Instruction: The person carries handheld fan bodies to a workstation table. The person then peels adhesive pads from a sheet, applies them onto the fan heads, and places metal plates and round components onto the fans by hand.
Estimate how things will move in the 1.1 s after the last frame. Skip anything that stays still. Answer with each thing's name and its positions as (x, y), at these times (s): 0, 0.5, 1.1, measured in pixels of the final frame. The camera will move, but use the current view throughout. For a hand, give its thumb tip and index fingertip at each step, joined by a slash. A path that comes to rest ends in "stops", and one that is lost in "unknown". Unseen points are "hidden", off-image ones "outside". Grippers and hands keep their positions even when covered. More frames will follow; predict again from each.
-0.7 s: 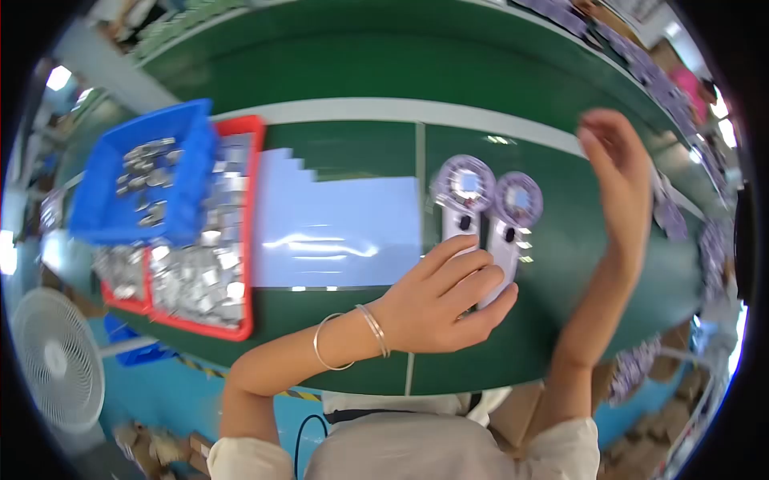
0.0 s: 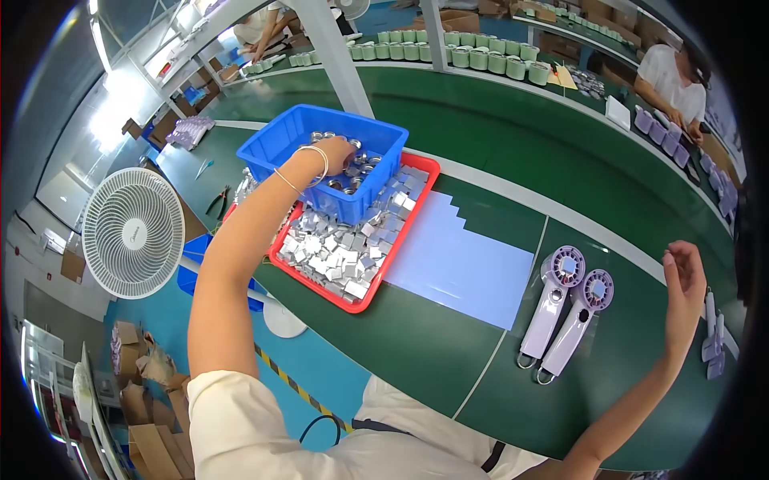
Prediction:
left hand: (343, 168)/(348, 162) (333, 175)/(332, 157) (553, 301)/(569, 281)
right hand: (669, 257)/(669, 252) (668, 259)/(669, 257) (554, 330)/(577, 298)

